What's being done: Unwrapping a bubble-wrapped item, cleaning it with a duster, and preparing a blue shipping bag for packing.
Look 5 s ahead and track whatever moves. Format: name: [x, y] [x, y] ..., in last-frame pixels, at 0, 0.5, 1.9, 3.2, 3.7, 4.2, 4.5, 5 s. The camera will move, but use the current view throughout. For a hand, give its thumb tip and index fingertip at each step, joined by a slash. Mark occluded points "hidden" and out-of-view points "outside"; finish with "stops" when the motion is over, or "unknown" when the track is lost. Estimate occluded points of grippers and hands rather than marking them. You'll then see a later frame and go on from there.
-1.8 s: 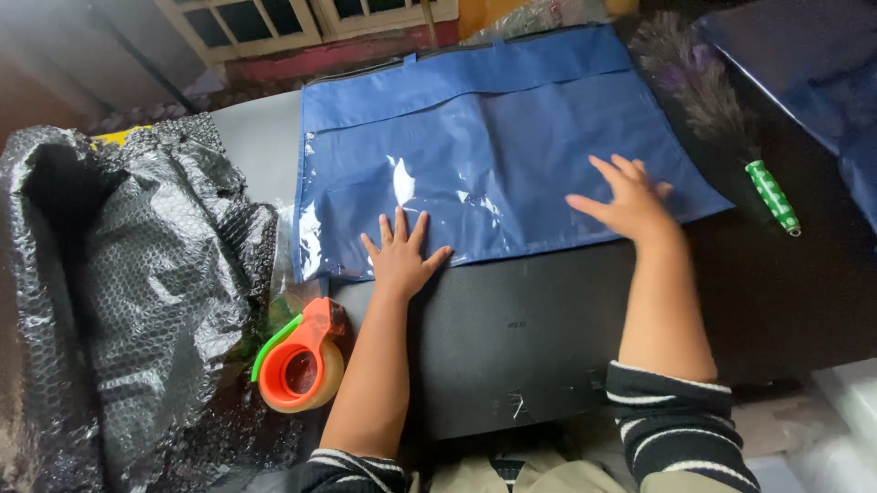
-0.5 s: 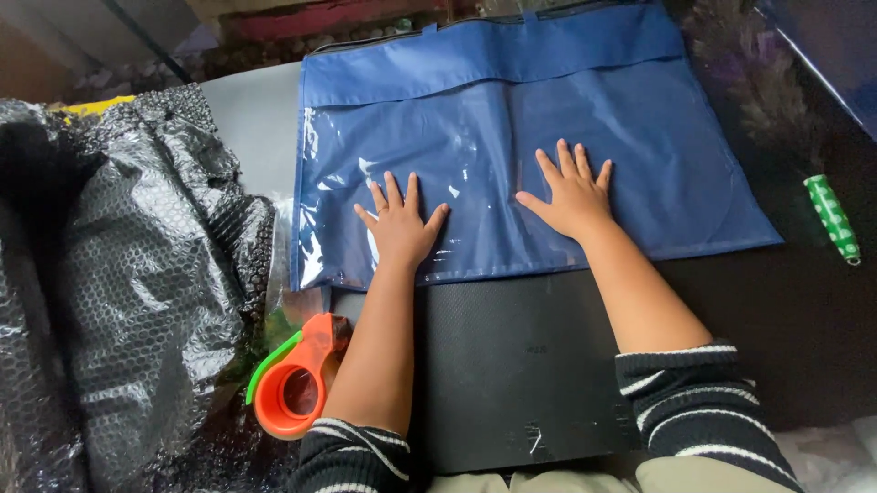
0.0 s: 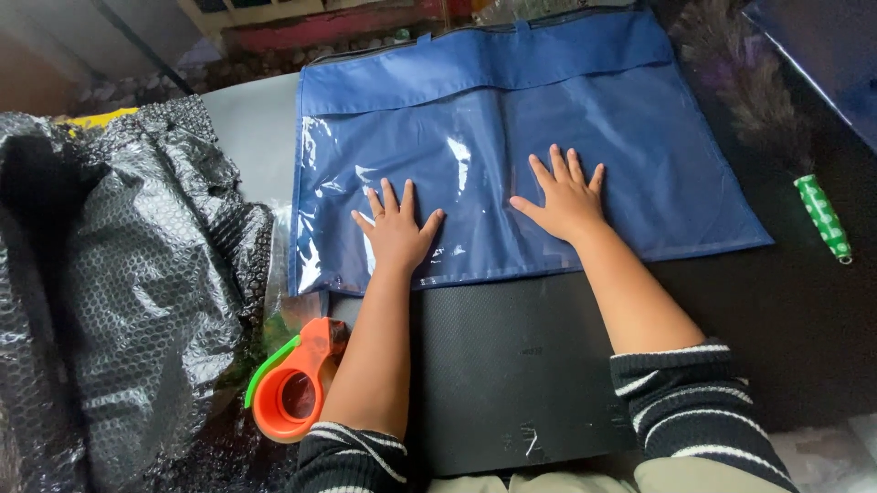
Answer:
blue bag with clear plastic front: [500, 153] [508, 159] [524, 155] stops
feather duster with green handle: [767, 123] [767, 123] [441, 219] [609, 102] [543, 149] [488, 210] [597, 107] [671, 137]
left hand: [441, 210]/[408, 182] [454, 222]/[414, 189] [547, 283]/[555, 244] [529, 259]/[546, 238] [532, 270]/[542, 238] [522, 260]/[538, 236] [528, 263]/[541, 235] [528, 271]/[539, 236]
right hand: [512, 198]/[533, 159] [636, 155]/[661, 130] [547, 181]/[545, 176] [667, 159]/[665, 159] [646, 178]/[642, 177] [599, 199]/[593, 195] [669, 158]/[663, 165] [759, 199]/[756, 193]

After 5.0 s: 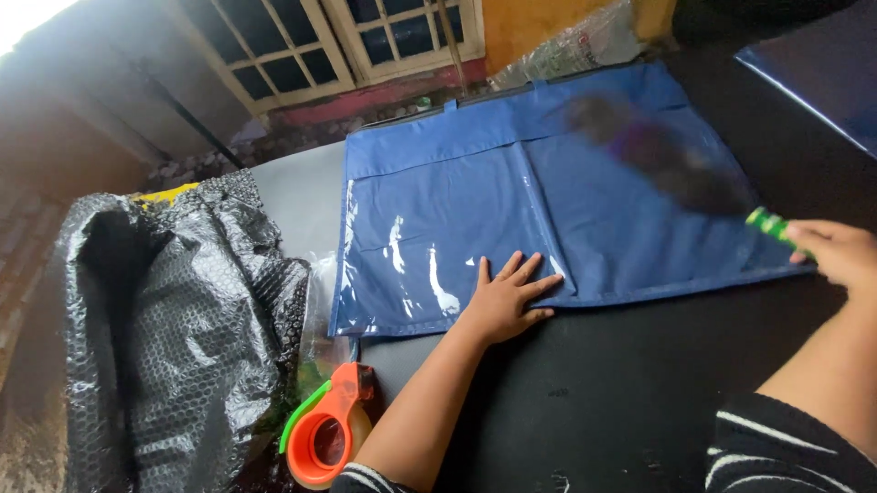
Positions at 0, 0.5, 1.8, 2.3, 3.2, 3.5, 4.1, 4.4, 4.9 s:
blue bag with clear plastic front: [540, 199] [543, 197] [538, 200] [519, 196] [457, 210] [459, 214] [485, 217] [571, 197] [538, 192]
feather duster with green handle: [685, 175] [606, 239] [824, 141] [818, 149] stops
left hand: [552, 311]/[560, 277] [551, 312]/[560, 276] [544, 301]/[561, 276] [500, 260]/[517, 236] [522, 281]/[502, 244] [452, 235]/[481, 239] [442, 244]/[461, 250] [410, 270]/[407, 263] [367, 238]/[331, 227]
right hand: [789, 230]/[784, 223] [729, 246]/[720, 245] [778, 218]/[811, 202] [713, 199]/[731, 145] [581, 286]/[560, 246] [589, 328]/[563, 202] [561, 224]/[582, 185] [651, 239]/[654, 227] [572, 279]/[566, 269]

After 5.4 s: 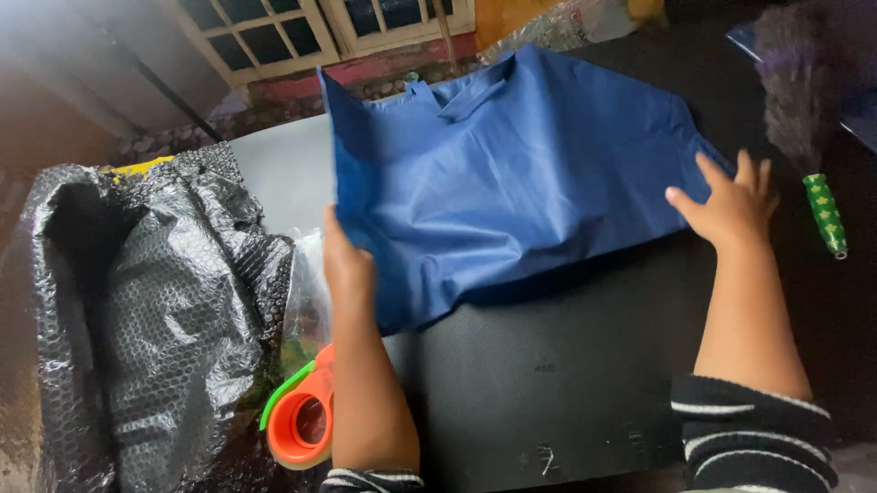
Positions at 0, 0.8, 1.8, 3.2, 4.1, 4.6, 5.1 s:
blue bag with clear plastic front: [514, 178] [538, 165] [519, 191] [527, 185] [527, 185] [521, 187] [520, 187]
feather duster with green handle: [800, 130] [800, 130] [671, 83] [475, 244] [502, 208] [586, 131] [634, 118]
left hand: [348, 255]/[330, 206] [504, 274]/[472, 224] [552, 314]/[545, 254] outside/[552, 481] [501, 251]/[477, 206] [501, 257]/[472, 221] [500, 258]/[472, 221]
right hand: [668, 194]/[694, 164] [760, 168]/[752, 135] [702, 169]/[698, 168] [575, 218]/[570, 214] [607, 205]/[602, 208] [683, 174]/[678, 179] [694, 164]/[693, 177]

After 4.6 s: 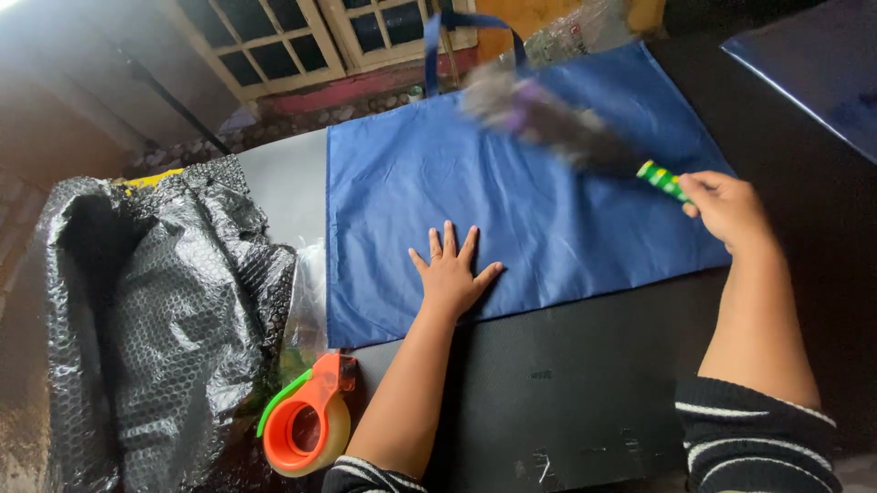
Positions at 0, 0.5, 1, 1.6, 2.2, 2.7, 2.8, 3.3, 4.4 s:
blue bag with clear plastic front: [521, 194] [520, 195] [520, 195] [521, 196] [521, 190] [519, 194] [521, 192] [529, 195] [638, 243]
feather duster with green handle: [582, 140] [629, 126] [628, 133] [653, 124] [692, 125] [664, 137] [701, 121] [685, 130] [845, 146]
left hand: [501, 263]/[473, 228] [501, 264]/[473, 229] [501, 264]/[473, 229] [501, 264]/[474, 229] [452, 247]/[427, 226] [371, 241]/[333, 237] [365, 240]/[326, 237] [349, 245]/[354, 234] [607, 349]/[641, 348]
right hand: [681, 181]/[676, 186] [692, 171]/[692, 184] [694, 176]/[693, 194] [717, 171]/[716, 186] [754, 172]/[753, 188] [750, 178]/[750, 205] [760, 172]/[756, 194] [754, 177]/[748, 204] [708, 150]/[642, 174]

